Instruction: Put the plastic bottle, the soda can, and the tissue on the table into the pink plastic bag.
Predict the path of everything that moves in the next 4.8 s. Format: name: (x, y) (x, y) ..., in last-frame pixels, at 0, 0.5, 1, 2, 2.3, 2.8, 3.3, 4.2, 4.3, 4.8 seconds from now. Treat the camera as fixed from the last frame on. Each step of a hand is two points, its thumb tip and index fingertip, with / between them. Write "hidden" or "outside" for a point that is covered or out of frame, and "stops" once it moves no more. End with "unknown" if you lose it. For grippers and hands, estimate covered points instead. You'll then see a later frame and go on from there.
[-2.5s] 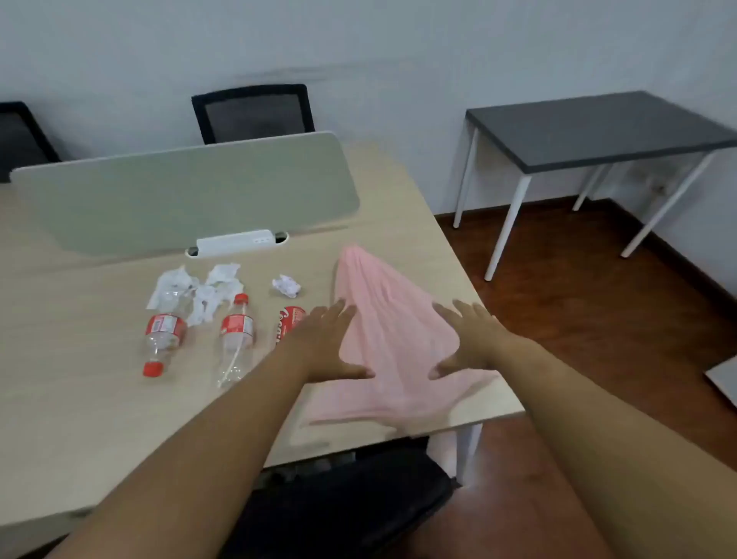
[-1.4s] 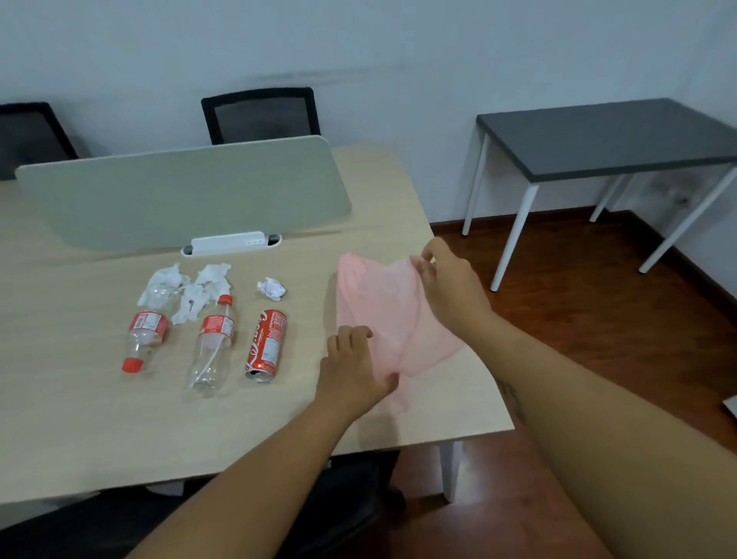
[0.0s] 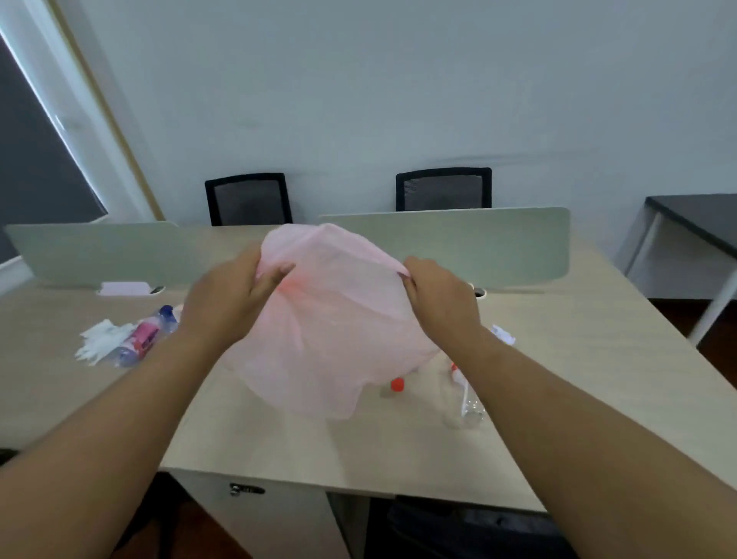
pink plastic bag: (328, 317) (300, 384) (290, 350) (269, 346) (288, 344) (304, 345) (290, 343) (308, 340) (302, 340) (294, 341)
clear bottle with red label: (399, 351) (399, 351) (395, 335) (290, 377) stops
clear bottle with red label: (466, 394) (466, 394) (466, 394) (466, 394) (462, 365) (387, 357) (325, 333) stops
red Coca-Cola can: (520, 386) (520, 386) (520, 386) (520, 386) (520, 386) (520, 386) (520, 386) (383, 331) (355, 323) (299, 295)
left hand: (287, 265)/(263, 259) (282, 319)/(275, 333) (287, 289)/(278, 305) (300, 312)/(283, 322) (335, 305)/(319, 318) (339, 292)/(329, 304) (325, 300)/(313, 312) (348, 295)/(336, 304) (339, 293)/(331, 303) (308, 295)/(302, 310)
right hand: (406, 270)/(412, 278) (380, 358)/(397, 341) (388, 361)/(412, 336) (327, 375)/(342, 366) (427, 389)/(460, 357) (404, 397)/(408, 354) (339, 366)/(341, 339) (394, 376)/(400, 344) (365, 372)/(369, 340) (323, 350)/(328, 344)

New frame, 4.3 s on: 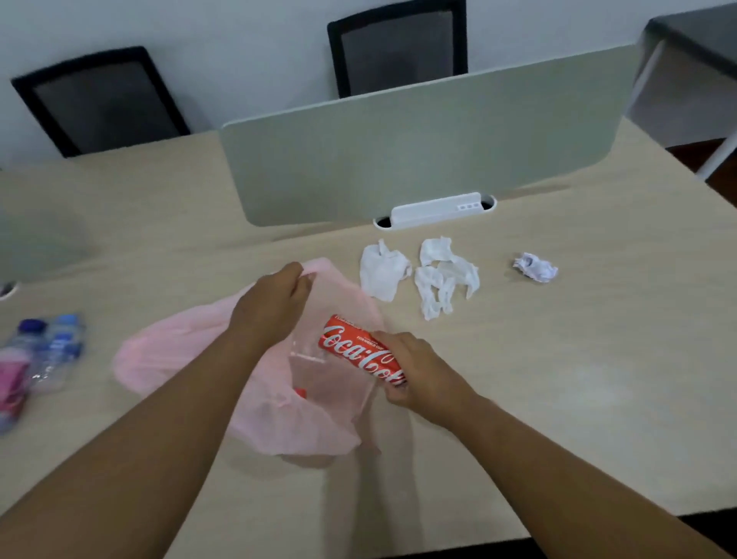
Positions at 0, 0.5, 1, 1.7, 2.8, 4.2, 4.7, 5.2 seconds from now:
pink plastic bag: (271, 369) (257, 377) (268, 364) (267, 366) (254, 357) (281, 329) (350, 343) (434, 403)
red Coca-Cola can: (365, 350) (243, 348) (243, 348) (243, 348) (243, 348) (243, 348) (243, 348) hidden
torn white tissues: (419, 274) (419, 274) (419, 274) (411, 284) (224, 359) stops
left hand: (309, 271)/(299, 290) (256, 288)/(254, 316) (285, 283)/(282, 305) (275, 286)/(272, 307) (295, 264)/(288, 280) (290, 229)/(289, 241) (310, 246)/(311, 260) (463, 394)/(437, 385)
right hand: (383, 388)/(374, 332) (307, 363)/(311, 348) (396, 290)/(429, 249) (420, 295)/(421, 302) (378, 335)/(396, 293) (359, 326)/(405, 291) (523, 364)/(511, 375) outside/(600, 512)

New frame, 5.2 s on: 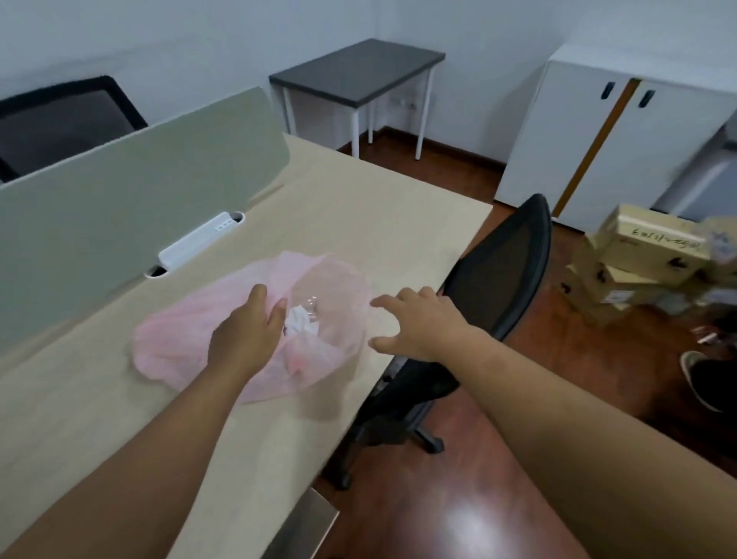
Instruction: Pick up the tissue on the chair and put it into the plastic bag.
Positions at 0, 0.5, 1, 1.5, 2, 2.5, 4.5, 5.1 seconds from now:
pink plastic bag: (271, 323) (274, 340) (261, 340) (282, 325) (329, 284) (333, 278) (278, 272) (258, 293)
black mesh office chair: (484, 300) (481, 314) (517, 327) (513, 333) stops
large white tissue: hidden (486, 397) (486, 397) (486, 397) (486, 397) (447, 304) (394, 244) (240, 316)
left hand: (283, 302)/(266, 311) (316, 372)/(303, 340) (344, 373)/(339, 347) (362, 342)/(350, 321) (372, 302)/(363, 290) (372, 304)/(364, 293) (318, 242)/(314, 256) (190, 247)/(201, 264)
right hand: (371, 339)/(373, 299) (463, 377)/(465, 390) (565, 391)/(548, 376) (422, 394)/(441, 354) (408, 359)/(435, 338) (438, 358)/(438, 355) (405, 264)/(407, 250) (242, 304)/(239, 295)

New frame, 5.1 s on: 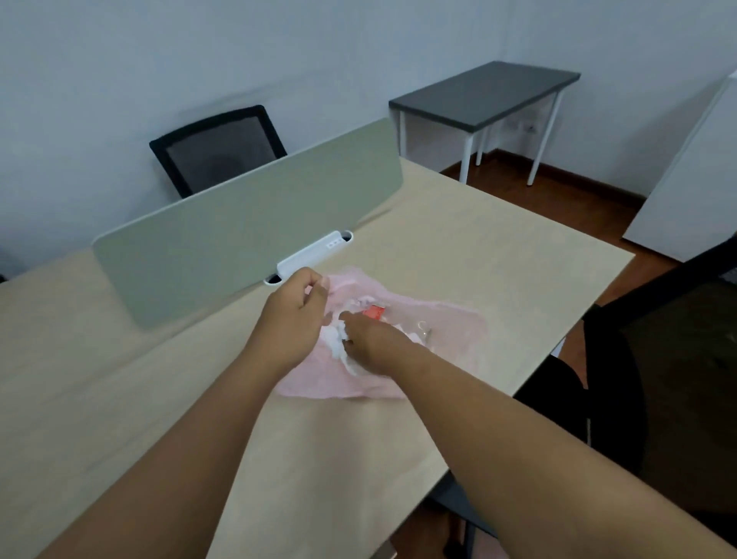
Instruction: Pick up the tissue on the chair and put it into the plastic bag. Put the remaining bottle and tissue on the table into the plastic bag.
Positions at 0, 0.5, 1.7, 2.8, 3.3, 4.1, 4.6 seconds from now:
pink plastic bag: (374, 334) (377, 361) (488, 423) (421, 387) (266, 461) outside outside
black mesh office chair: (645, 380) (645, 380) (734, 455) (651, 405) (651, 405) hidden hidden
large white tissue: (341, 338) (243, 402) stops
left hand: (320, 279)/(328, 297) (373, 281)/(350, 285) (459, 332)/(444, 344) (349, 277)/(339, 299) (88, 430)/(89, 440) outside outside
right hand: (351, 334)/(347, 322) (394, 355)/(388, 321) outside (468, 388)/(475, 316) (339, 331)/(333, 337) (35, 404)/(37, 398) outside

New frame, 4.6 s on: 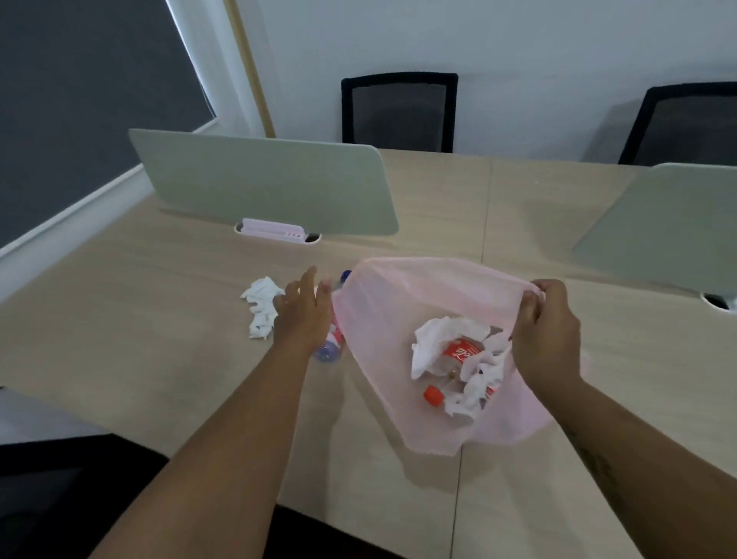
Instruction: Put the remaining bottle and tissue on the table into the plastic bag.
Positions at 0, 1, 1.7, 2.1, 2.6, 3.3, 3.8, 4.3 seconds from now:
pink plastic bag: (449, 352) (443, 361) (468, 357) (459, 353) (424, 338) (427, 340) (448, 347) (459, 331)
pink-label B'lue bottle: (333, 332) (283, 306) (471, 334) (440, 355) stops
shredded white tissues: (264, 305) (264, 305) (264, 305) (264, 305) (264, 305) (316, 305) (366, 329) (434, 323)
left hand: (328, 281)/(313, 271) (266, 324)/(259, 312) (461, 349)/(454, 317) (406, 329)/(405, 321) (321, 341)/(288, 293) (317, 314)/(313, 310) (367, 307)/(365, 321) (396, 286)/(407, 295)
right hand: (537, 294)/(528, 293) (502, 284)/(493, 288) (563, 302)/(540, 305) (510, 283)/(492, 288) (438, 280)/(430, 281) (445, 287)/(435, 288) (491, 285)/(475, 290) (560, 275)/(541, 279)

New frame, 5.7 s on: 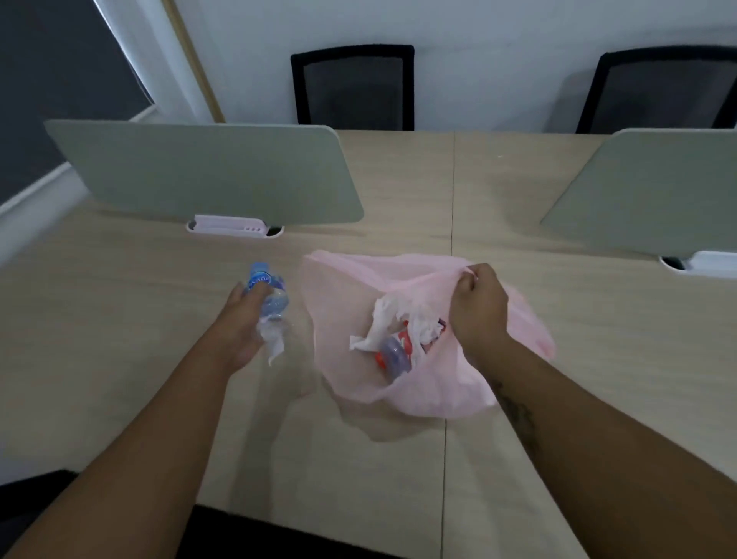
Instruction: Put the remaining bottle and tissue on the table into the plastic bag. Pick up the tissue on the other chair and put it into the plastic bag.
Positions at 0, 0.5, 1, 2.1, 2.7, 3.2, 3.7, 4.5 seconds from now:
pink plastic bag: (415, 334) (434, 331) (418, 315) (387, 200) (296, 331) (304, 362) (284, 386) (284, 360)
small clear bottle with blue label: (267, 297) (401, 300) hidden hidden hidden hidden hidden hidden
black mesh office chair: (35, 501) (35, 501) (35, 501) (35, 501) (35, 501) outside outside outside
left hand: (278, 286)/(279, 281) (406, 276)/(412, 282) (335, 275)/(300, 273) (287, 114)/(291, 132) (159, 386)/(109, 376) outside outside outside
right hand: (474, 273)/(459, 278) (502, 279)/(482, 281) (497, 253)/(474, 255) (552, 134)/(540, 150) (345, 244)/(332, 257) (286, 384)/(276, 399) (269, 441)/(265, 441) (256, 445)/(251, 426)

